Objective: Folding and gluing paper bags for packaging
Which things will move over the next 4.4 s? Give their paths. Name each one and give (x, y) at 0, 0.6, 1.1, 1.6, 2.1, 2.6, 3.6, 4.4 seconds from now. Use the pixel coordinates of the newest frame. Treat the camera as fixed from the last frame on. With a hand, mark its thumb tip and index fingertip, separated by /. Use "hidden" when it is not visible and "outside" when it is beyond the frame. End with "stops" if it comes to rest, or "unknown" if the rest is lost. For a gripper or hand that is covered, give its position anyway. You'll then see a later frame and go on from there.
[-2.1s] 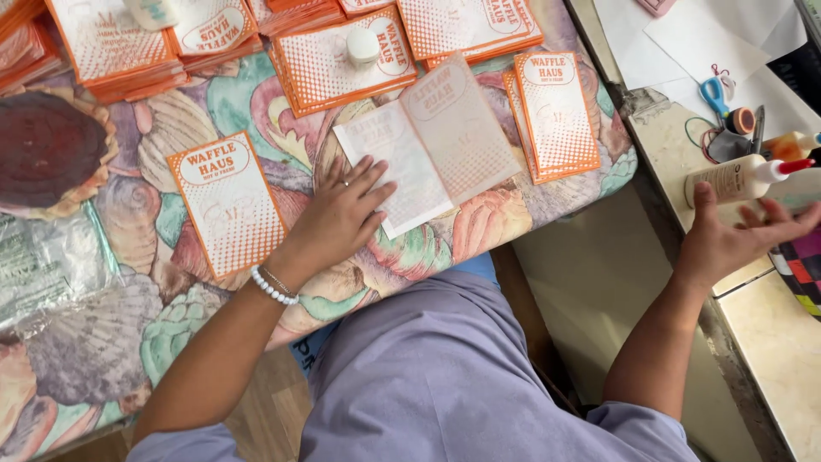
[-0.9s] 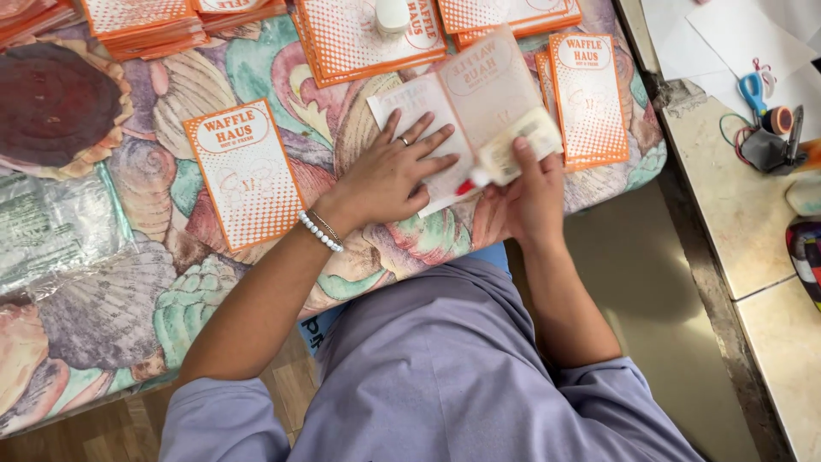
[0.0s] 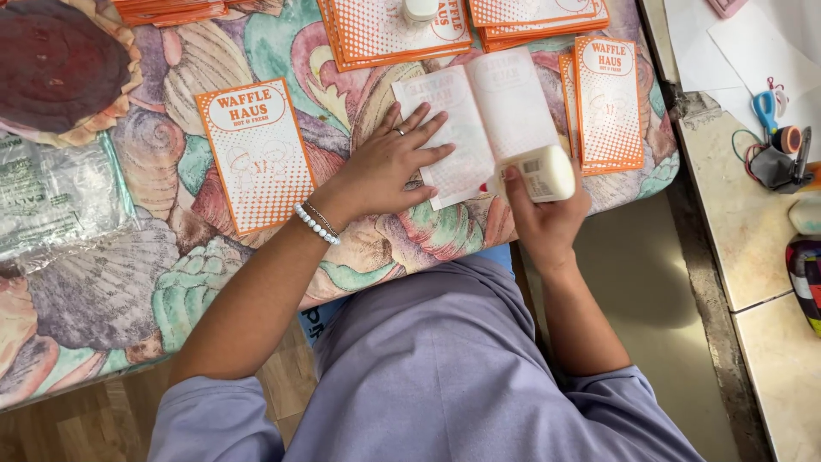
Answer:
white glue bottle with red nozzle: (535, 176) (530, 181) (536, 176) (539, 180) (528, 182) (512, 191) (568, 178) (642, 203)
orange and white Waffle Haus paper bag: (478, 126) (478, 124) (480, 124) (480, 123) (479, 125) (479, 124) (480, 123) (495, 138)
left hand: (433, 195)/(450, 153) (435, 197)/(450, 151) (434, 198)/(455, 147) (434, 199)/(455, 146) (434, 201)/(454, 146) (435, 199)/(454, 146) (431, 201)/(452, 146) (454, 196)/(472, 178)
right hand: (510, 170)/(539, 168) (508, 174)/(535, 172) (517, 167)/(541, 165) (520, 171)/(549, 170) (506, 175)/(537, 167) (491, 185)/(522, 175) (550, 168)/(572, 170) (641, 191)/(638, 191)

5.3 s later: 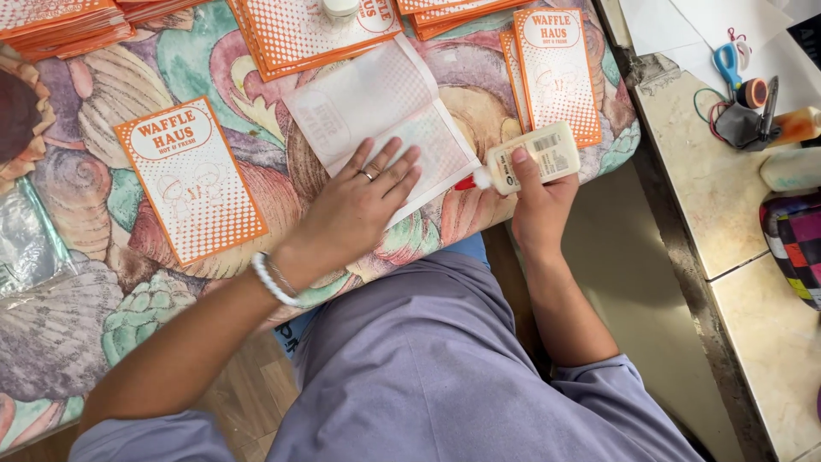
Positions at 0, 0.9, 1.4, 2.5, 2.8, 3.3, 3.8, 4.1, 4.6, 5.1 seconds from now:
white glue bottle with red nozzle: (530, 159) (417, 214) (415, 214) (456, 185) (468, 177) (468, 176) (502, 159) (529, 144) (569, 135) (678, 173)
orange and white Waffle Haus paper bag: (382, 128) (378, 133) (377, 132) (373, 135) (372, 134) (375, 133) (371, 139) (379, 133) (385, 133) (402, 136)
left hand: (409, 200)/(421, 174) (380, 222)/(387, 174) (378, 222)/(387, 175) (378, 225)/(388, 172) (377, 224)/(387, 171) (377, 226)/(389, 172) (368, 181)/(294, 107) (319, 126)/(221, 77) (345, 132)/(253, 70) (318, 118)/(244, 58)
right hand: (519, 147)/(526, 148) (414, 212)/(438, 201) (419, 208)/(435, 194) (460, 176)/(478, 179) (474, 166)/(502, 164) (469, 170)/(484, 175) (498, 150)/(509, 153) (521, 130)/(532, 115) (583, 116)/(576, 104) (672, 168)/(695, 157)

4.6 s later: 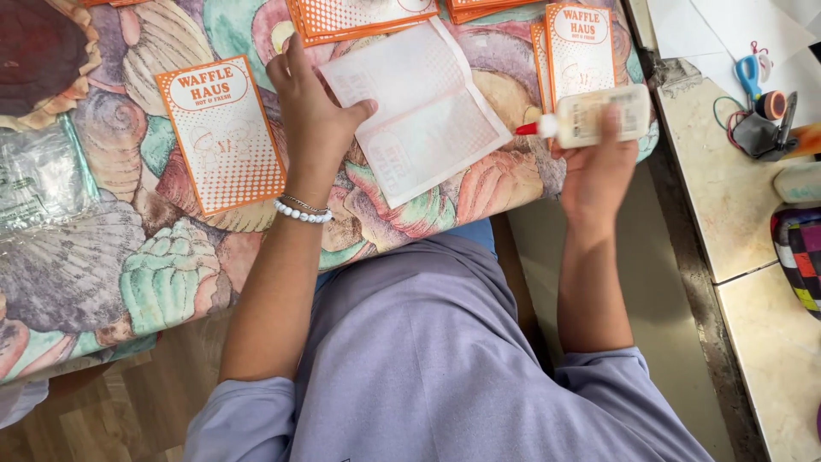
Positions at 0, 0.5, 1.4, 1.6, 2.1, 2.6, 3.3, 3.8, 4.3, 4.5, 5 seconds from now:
white glue bottle with red nozzle: (598, 117) (695, 162) (747, 171) stops
orange and white Waffle Haus paper bag: (413, 112) (432, 113) (449, 110) (457, 126) (462, 144) (468, 150) (443, 182) (442, 188) (422, 179) (425, 171) (446, 168)
left hand: (374, 106)/(295, 35) (352, 87)/(292, 18) (387, 119)/(347, 32) (385, 140)/(375, 71) (391, 132)/(360, 61) (423, 162)/(419, 100) (414, 142)/(411, 130) (409, 149)/(406, 144) (415, 156)/(414, 156) (396, 151)/(392, 149) (414, 168)/(395, 108)
right hand: (609, 108)/(602, 98) (690, 168)/(713, 160) (719, 170)/(790, 163) (714, 160)/(774, 161) (771, 181)/outside (646, 165)/(707, 166) (469, 158)/(563, 70) (491, 145)/(577, 77) (418, 150)/(428, 147) (487, 128)/(492, 128) (502, 181)/(519, 97)

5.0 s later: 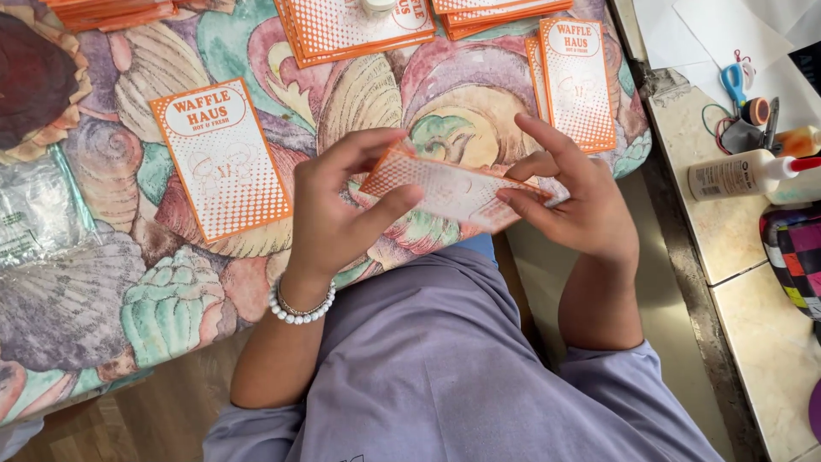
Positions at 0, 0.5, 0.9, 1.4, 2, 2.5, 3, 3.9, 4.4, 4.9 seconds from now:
orange and white Waffle Haus paper bag: (455, 190) (466, 178) (477, 179) (453, 170) (424, 180) (438, 176) (496, 198) (585, 77) stops
orange and white Waffle Haus paper bag: (221, 159) (221, 159) (221, 159) (221, 159) (221, 159) (221, 159) (221, 159) (395, 154) (403, 151) (416, 148)
left hand: (425, 191)/(403, 132) (386, 158)/(388, 150) (390, 165)/(387, 155) (376, 144)/(354, 106) (413, 212)/(395, 159) (395, 218)/(374, 158) (441, 273)/(428, 215) (413, 241)/(388, 189) (429, 230)/(413, 181) (382, 203)/(369, 166)
right hand: (506, 196)/(523, 115) (542, 149)/(609, 99) (561, 146)/(622, 102) (497, 121)/(512, 100) (420, 174)/(413, 140) (498, 141)/(489, 119) (506, 220)/(564, 169) (417, 210)/(442, 156) (462, 160)/(466, 127) (472, 160)/(474, 140)

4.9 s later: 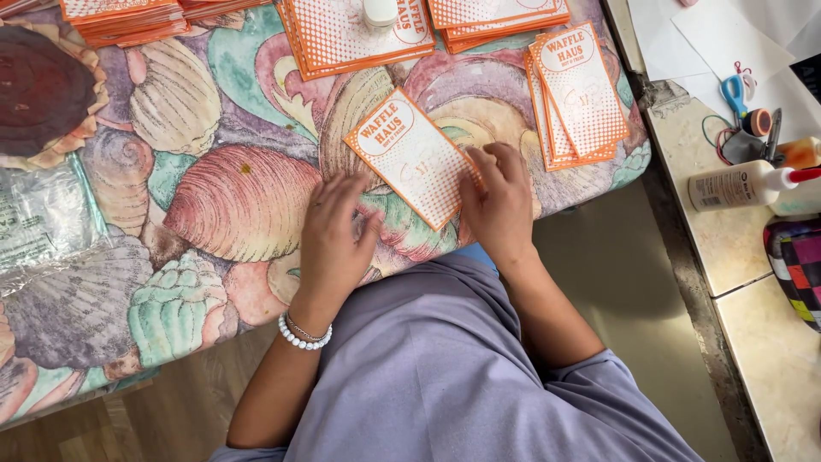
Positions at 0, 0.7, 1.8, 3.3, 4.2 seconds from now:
white glue bottle with red nozzle: (734, 186) (734, 186) (734, 186) (734, 186) (669, 195)
orange and white Waffle Haus paper bag: (413, 158) (416, 157) (451, 148) (451, 129) (448, 121)
left hand: (380, 211)/(368, 175) (365, 226)/(384, 189) (388, 222)/(399, 179) (434, 190)/(444, 138) (413, 170)/(421, 130)
right hand: (468, 170)/(470, 150) (435, 219)/(433, 212) (553, 150)/(544, 151) (706, 206)/(811, 208) (665, 211)/(691, 192)

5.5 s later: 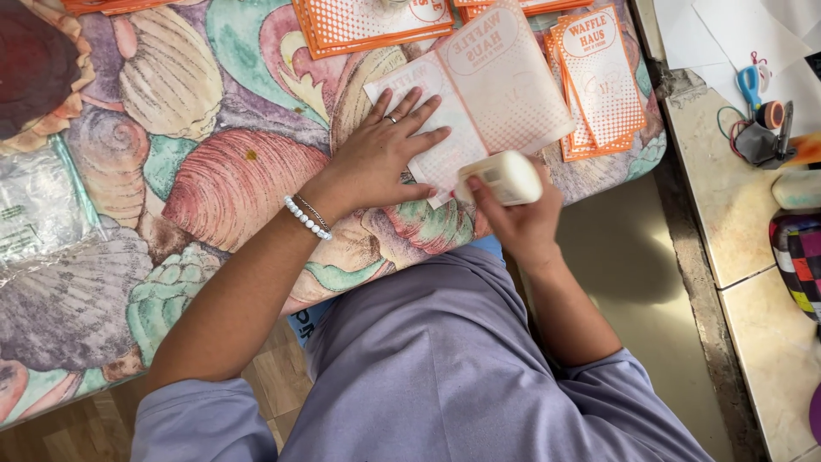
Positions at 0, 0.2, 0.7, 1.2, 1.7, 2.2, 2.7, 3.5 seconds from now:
white glue bottle with red nozzle: (498, 180) (521, 173) (540, 165) (533, 171) (527, 173) (532, 173) (543, 173) (558, 163)
right hand: (478, 181)/(508, 161) (504, 172)/(530, 158) (518, 157)/(547, 153) (511, 164)/(541, 156) (506, 167)/(536, 160) (509, 166)/(542, 157) (523, 164)/(554, 160) (538, 154)/(572, 138)

